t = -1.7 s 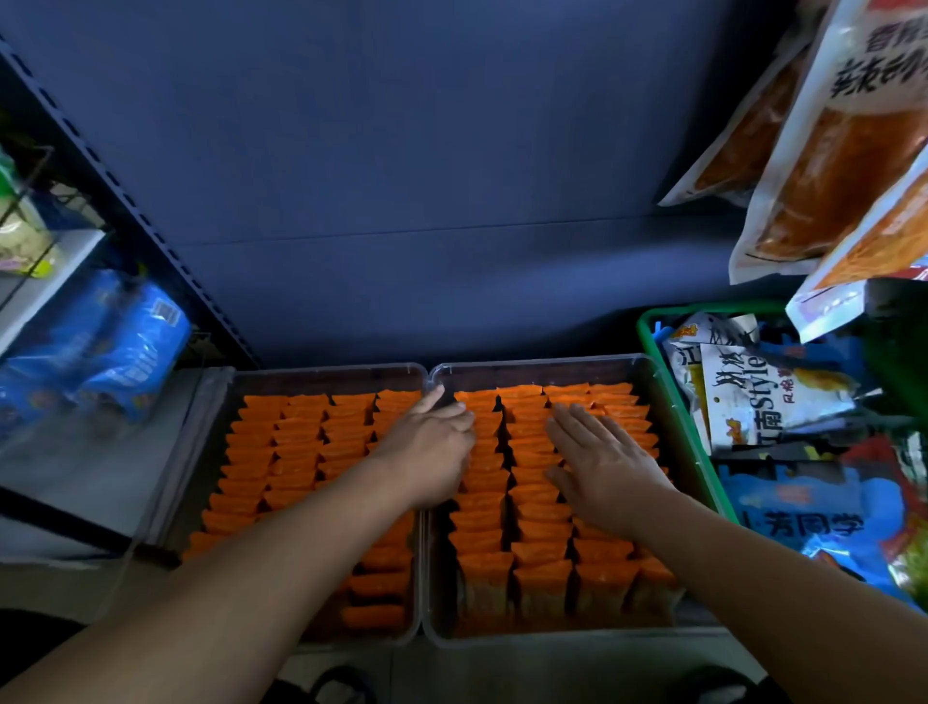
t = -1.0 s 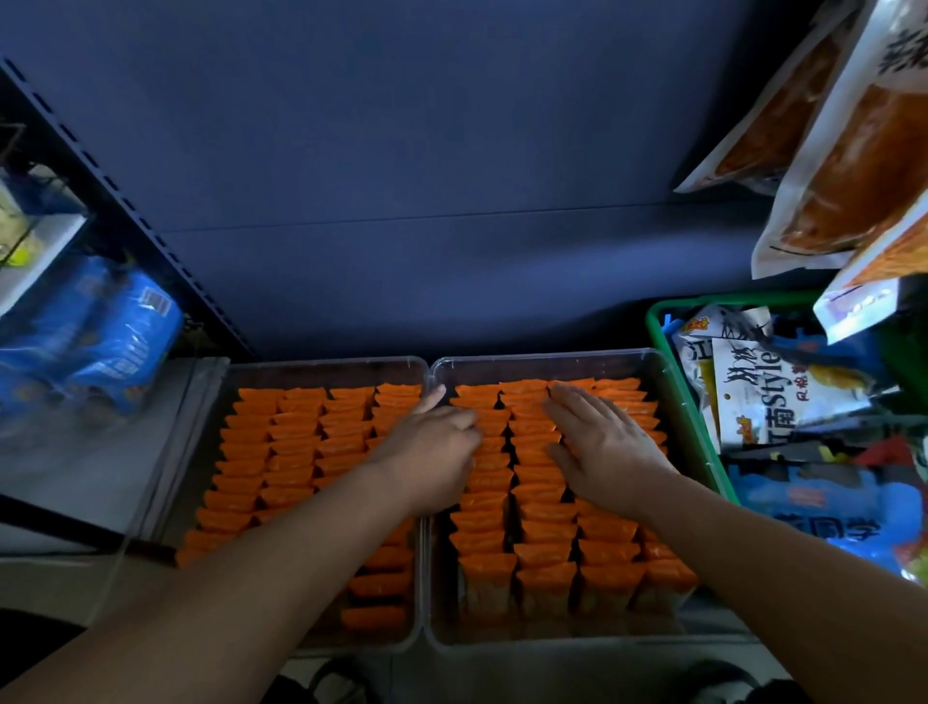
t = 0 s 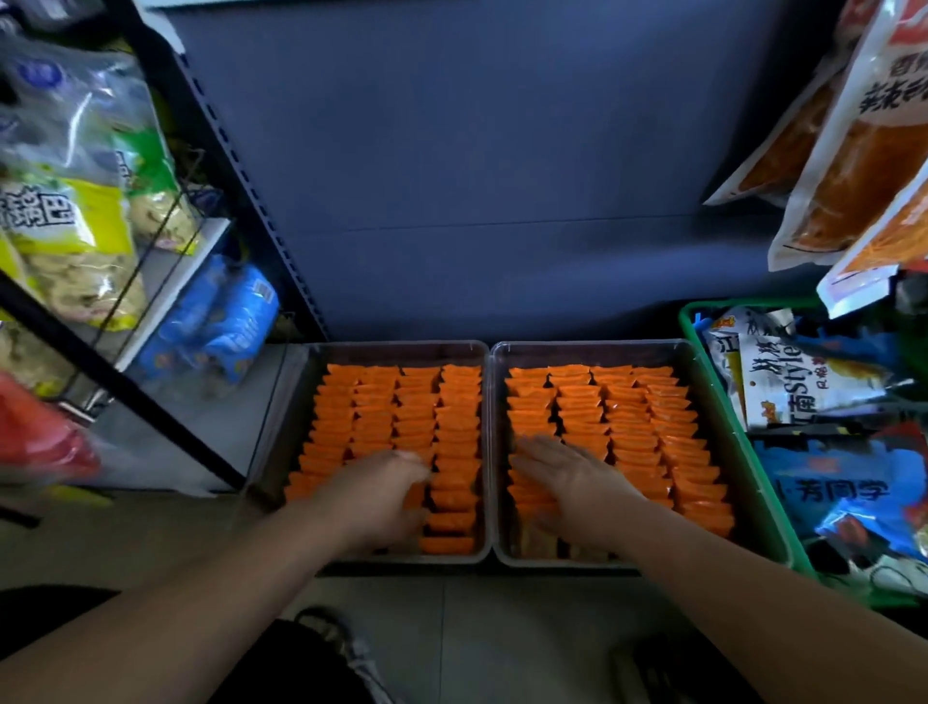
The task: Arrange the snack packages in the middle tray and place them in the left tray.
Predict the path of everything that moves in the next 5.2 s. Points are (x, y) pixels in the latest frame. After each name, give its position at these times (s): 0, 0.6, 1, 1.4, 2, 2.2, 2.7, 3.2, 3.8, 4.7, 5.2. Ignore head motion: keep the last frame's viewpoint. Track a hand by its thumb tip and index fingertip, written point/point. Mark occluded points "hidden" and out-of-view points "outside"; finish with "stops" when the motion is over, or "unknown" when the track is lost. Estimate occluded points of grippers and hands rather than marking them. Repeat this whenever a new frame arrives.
left hand: (429, 512)/(431, 493) (412, 523)/(423, 479) (393, 512)/(401, 464) (393, 500)/(413, 448) (407, 440)/(412, 386) (412, 416)/(413, 367) (421, 408)/(421, 375) (324, 417)/(338, 387) (327, 417)/(341, 380) (315, 502)/(305, 498) (341, 504)/(343, 504)
right hand: (535, 507)/(508, 447) (516, 487)/(514, 458) (431, 529)/(424, 449) (440, 515)/(428, 448) (436, 432)/(438, 380) (434, 410)/(440, 370) (433, 408)/(434, 364) (381, 416)/(378, 371) (361, 417)/(377, 378) (351, 535)/(339, 487) (388, 510)/(389, 484)

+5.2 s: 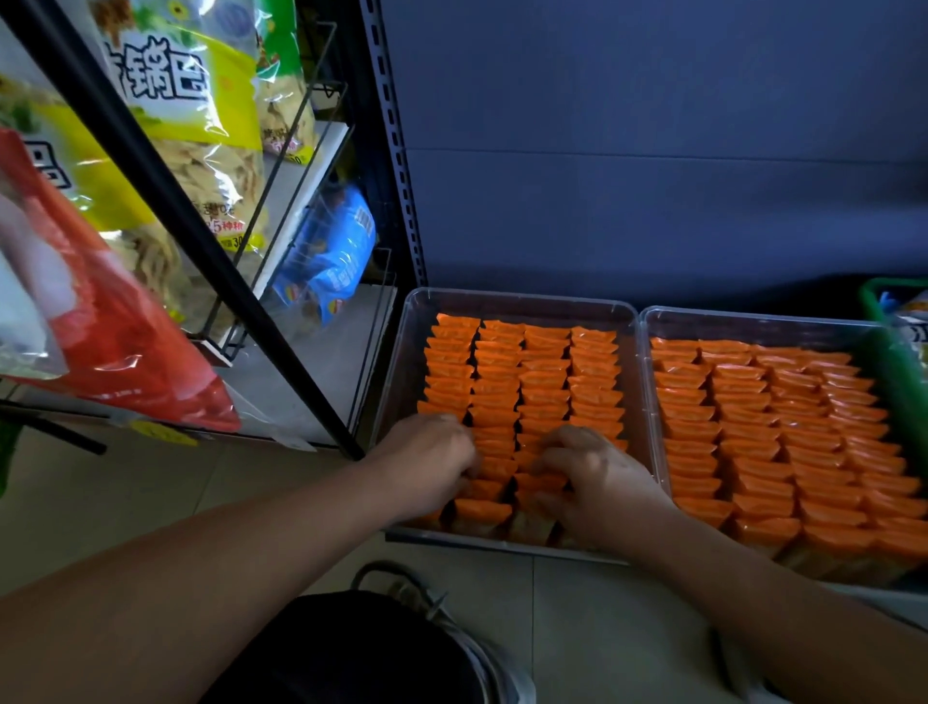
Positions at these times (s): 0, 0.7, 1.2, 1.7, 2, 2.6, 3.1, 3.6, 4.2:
orange snack packet: (428, 518) (428, 518) (428, 518) (428, 518) (428, 518) (428, 518) (421, 515) (426, 497) (428, 499)
left hand: (472, 478)/(470, 477) (498, 511)/(479, 493) (479, 488)/(479, 492) (488, 489)/(487, 489) (487, 492)/(495, 425) (474, 467)/(476, 408) (420, 505)/(439, 420) (420, 461)/(420, 446) (417, 460)/(419, 455)
right hand: (530, 492)/(525, 461) (517, 510)/(512, 450) (522, 499)/(520, 458) (524, 499)/(520, 451) (534, 488)/(532, 416) (531, 482)/(531, 407) (467, 492)/(471, 421) (462, 490)/(449, 439) (482, 493)/(487, 443)

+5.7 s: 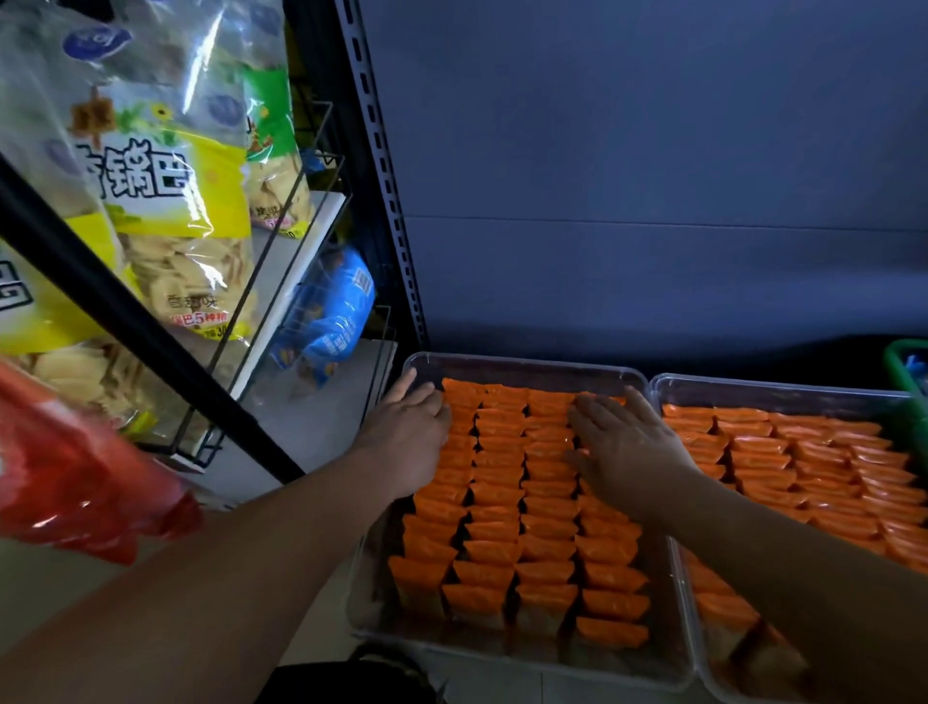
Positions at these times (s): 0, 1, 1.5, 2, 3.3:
left hand: (443, 428)/(449, 398) (492, 614)/(523, 496) (496, 604)/(526, 492) (464, 576)/(465, 503) (489, 593)/(498, 489)
right hand: (566, 444)/(569, 395) (610, 617)/(585, 500) (614, 603)/(583, 501) (555, 599)/(553, 490) (537, 581)/(543, 498)

